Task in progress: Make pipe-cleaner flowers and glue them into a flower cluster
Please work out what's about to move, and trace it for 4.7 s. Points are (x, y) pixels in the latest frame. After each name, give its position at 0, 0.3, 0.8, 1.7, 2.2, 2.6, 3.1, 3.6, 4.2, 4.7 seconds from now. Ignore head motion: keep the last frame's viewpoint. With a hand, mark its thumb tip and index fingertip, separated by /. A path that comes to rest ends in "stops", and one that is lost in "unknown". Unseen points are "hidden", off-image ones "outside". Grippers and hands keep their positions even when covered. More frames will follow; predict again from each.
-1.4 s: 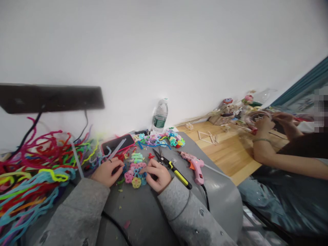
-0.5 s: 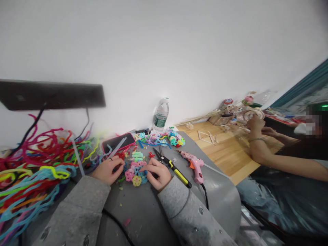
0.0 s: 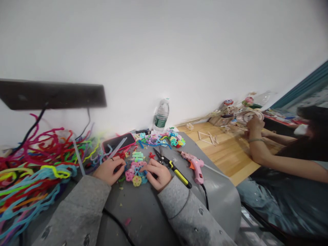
left hand: (123, 165)/(125, 168) (123, 165)/(125, 168) (124, 165)/(125, 168) (124, 166)/(125, 168) (124, 166)/(125, 169) (124, 166)/(125, 168) (124, 166)/(125, 168) (127, 168)/(129, 170) (131, 173)/(133, 169) (130, 164)/(131, 159)
right hand: (146, 172)/(139, 172) (148, 170)/(141, 171) (147, 170)/(141, 171) (146, 171)/(140, 172) (147, 171)/(140, 173) (147, 170)/(141, 171) (146, 172)/(140, 173) (151, 166)/(147, 164) (152, 169)/(145, 164) (152, 169)/(146, 163)

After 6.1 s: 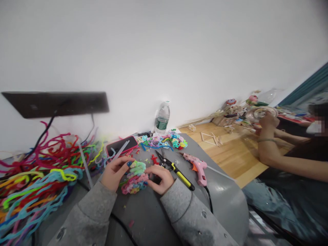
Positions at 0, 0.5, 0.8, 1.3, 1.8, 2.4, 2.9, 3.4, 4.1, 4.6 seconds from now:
pastel pipe-cleaner flower cluster: (135, 178) (133, 176) (133, 177) (137, 170) (136, 177) (140, 192) (141, 196) stops
left hand: (130, 162)/(133, 161) (129, 160)/(131, 158) (128, 161)/(130, 158) (129, 160)/(134, 153) (133, 163)/(134, 158) (139, 170)/(138, 172) (139, 175)/(138, 174) (124, 159)/(122, 159) (113, 157)/(113, 158) (117, 169)/(114, 171)
right hand: (146, 181)/(142, 174) (144, 182)/(141, 174) (144, 183)/(142, 178) (149, 174)/(146, 171) (147, 178)/(144, 175) (152, 167)/(146, 166) (154, 164)/(149, 164) (155, 162)/(150, 162) (153, 167)/(148, 167) (154, 166)/(149, 167)

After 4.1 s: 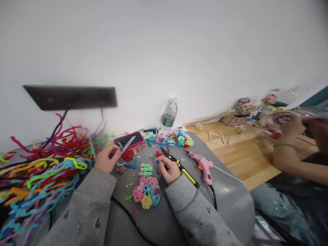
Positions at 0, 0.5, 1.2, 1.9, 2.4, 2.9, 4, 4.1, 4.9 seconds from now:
small pipe-cleaner piece: hidden hidden hidden (127, 153) (136, 154) (131, 148) (130, 144) stops
left hand: (120, 150)/(120, 151) (123, 162)/(120, 163) (122, 164)/(121, 167) (129, 154)/(127, 154) (136, 155)/(134, 155) (130, 150)/(129, 150) (127, 146)/(127, 148) (126, 145)/(127, 146) (127, 148)/(128, 148)
right hand: (158, 162)/(153, 162) (159, 162)/(154, 162) (159, 162)/(154, 162) (159, 161)/(154, 161) (149, 158)/(146, 154) (133, 148)/(133, 149) (132, 142)/(131, 144) stops

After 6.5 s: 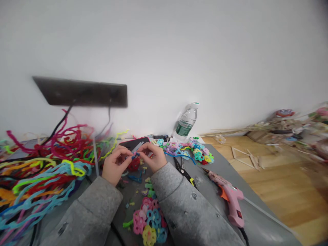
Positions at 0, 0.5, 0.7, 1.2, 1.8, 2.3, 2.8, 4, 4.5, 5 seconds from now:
right hand: (137, 152)/(138, 153) (139, 151)/(137, 153) (139, 152)/(138, 153) (138, 151)/(136, 151) (139, 152)/(136, 153) (139, 152)/(139, 154) (140, 155)/(142, 158) (140, 153)/(138, 156) (139, 154)/(136, 155) (139, 155)/(137, 158)

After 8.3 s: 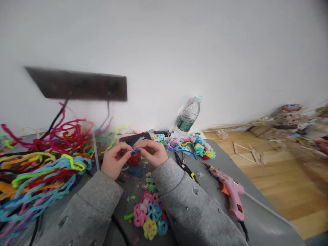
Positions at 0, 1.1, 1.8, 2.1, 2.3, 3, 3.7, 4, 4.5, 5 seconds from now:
black and yellow pliers: (189, 172) (189, 172) (189, 172) (189, 172) (186, 173) (179, 177) (182, 182) (185, 181) (179, 189) (165, 188)
small pipe-cleaner piece: (135, 150) (154, 171) (137, 154) (135, 154) (135, 155) (141, 158) (143, 160) (144, 160) (148, 164) (147, 166)
left hand: (132, 151)/(132, 152) (151, 169)/(153, 172) (133, 154)/(135, 155) (132, 155)/(133, 156) (132, 156)/(134, 156) (139, 160)/(139, 161) (142, 162)/(142, 162) (142, 163)/(142, 163) (146, 167)/(144, 167) (147, 169)/(145, 170)
right hand: (138, 150)/(135, 149) (166, 129)/(159, 134) (147, 142)/(147, 149) (154, 136)/(155, 136) (160, 140)/(160, 132) (171, 199)/(187, 178) (185, 207)/(187, 176) (187, 199)/(198, 174) (178, 207)/(181, 184) (164, 203)/(169, 184)

